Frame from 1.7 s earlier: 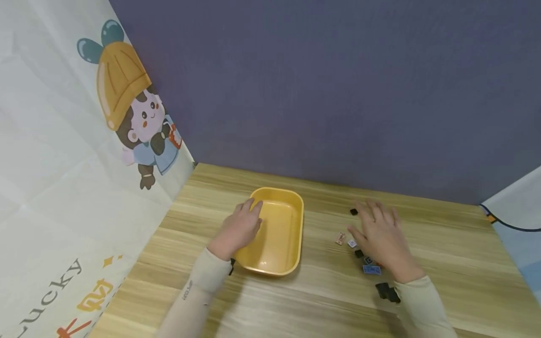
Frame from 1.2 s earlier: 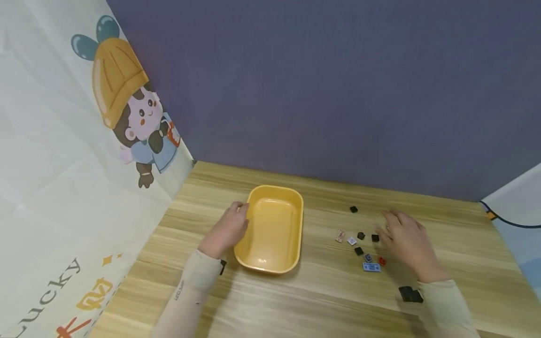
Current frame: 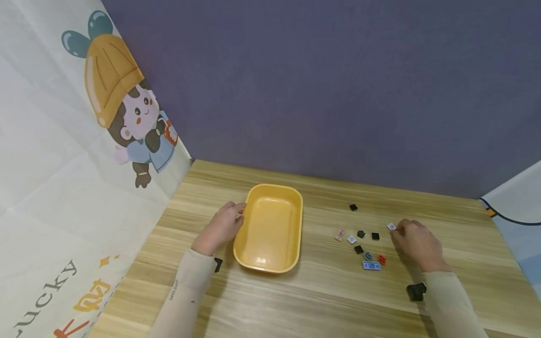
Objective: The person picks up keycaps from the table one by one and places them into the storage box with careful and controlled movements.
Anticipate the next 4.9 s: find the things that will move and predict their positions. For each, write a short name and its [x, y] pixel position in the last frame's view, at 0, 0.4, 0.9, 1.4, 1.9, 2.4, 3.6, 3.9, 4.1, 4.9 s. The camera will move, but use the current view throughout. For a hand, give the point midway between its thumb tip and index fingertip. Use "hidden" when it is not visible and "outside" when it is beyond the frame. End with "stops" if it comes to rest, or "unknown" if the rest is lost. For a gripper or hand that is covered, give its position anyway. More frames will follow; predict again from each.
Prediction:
white square keycap: [391, 226] [392, 227] [376, 214] [320, 206] [293, 212] [285, 235] stops
pink rectangular keycap: [340, 235] [340, 235] [340, 235] [340, 235] hidden hidden [340, 234] [341, 233] [341, 234] [334, 224]
right hand: [400, 235] [400, 234] [382, 220] [327, 212] [298, 216] [310, 215] [347, 237] [347, 239] [349, 236] [342, 230]

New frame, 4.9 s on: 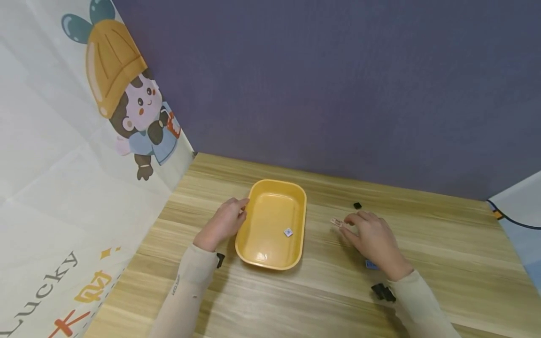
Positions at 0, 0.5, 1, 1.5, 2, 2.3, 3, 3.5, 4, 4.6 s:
pink rectangular keycap: [338, 223] [311, 220] [291, 226] [282, 259] stops
black square keycap: [379, 236] [379, 236] [379, 236] [379, 236] [379, 236] [379, 236] [379, 235] [377, 233] [338, 225] [302, 229]
right hand: [346, 229] [319, 225] [298, 231] [316, 228] [366, 228] [383, 233] [386, 238] [382, 237] [344, 230] [306, 233]

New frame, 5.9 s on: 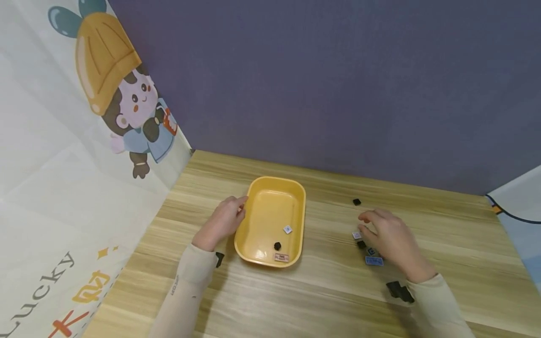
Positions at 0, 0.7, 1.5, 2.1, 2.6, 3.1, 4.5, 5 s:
black square keycap: hidden [364, 228] [358, 224] [312, 216] [291, 224] [287, 251] stops
right hand: [362, 226] [371, 232] [363, 227] [318, 219] [295, 228] [304, 222] [361, 202] [360, 204]

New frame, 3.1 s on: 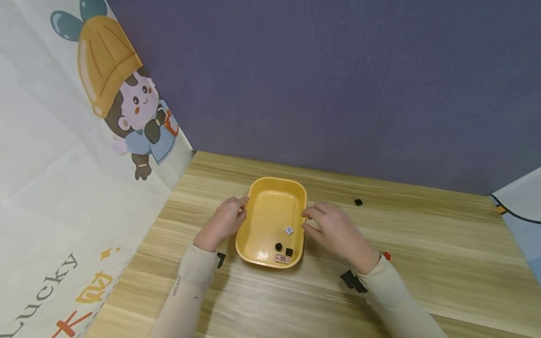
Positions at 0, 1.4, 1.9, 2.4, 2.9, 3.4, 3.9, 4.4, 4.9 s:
black square keycap: [358, 202] [358, 201] [357, 200] [343, 200] [309, 208] [297, 215] [292, 227] stops
right hand: [305, 222] [363, 202] [361, 205] [348, 203] [313, 211] [302, 217] [320, 215] [354, 225] [365, 233]

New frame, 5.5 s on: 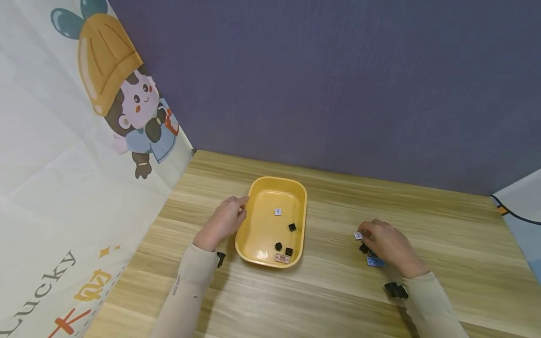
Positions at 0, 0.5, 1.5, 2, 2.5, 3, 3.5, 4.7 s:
white square keycap: [358, 236] [356, 232] [302, 232] [287, 241] stops
black square keycap: [363, 248] [363, 248] [363, 248] [363, 248] [363, 248] [363, 248] [363, 248] [342, 235]
right hand: [363, 239] [362, 238] [309, 235] [310, 232] [358, 238] [374, 250] [370, 256] [349, 241]

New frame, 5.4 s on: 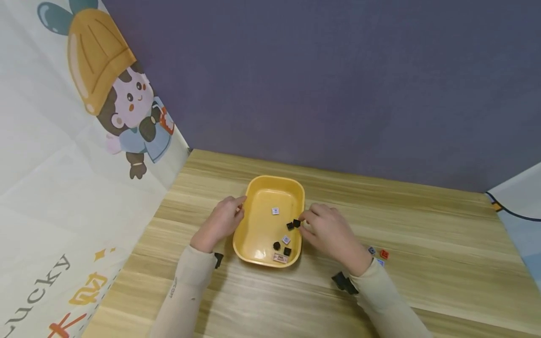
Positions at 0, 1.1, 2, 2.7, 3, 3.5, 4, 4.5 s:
black square keycap: [297, 223] [285, 233] stops
red keycap: [384, 253] hidden [383, 254] [384, 253] [380, 248] [324, 231] [296, 228] [289, 237]
right hand: [303, 226] [384, 243] [392, 260] [390, 258] [384, 255] [328, 238] [299, 232] [329, 233]

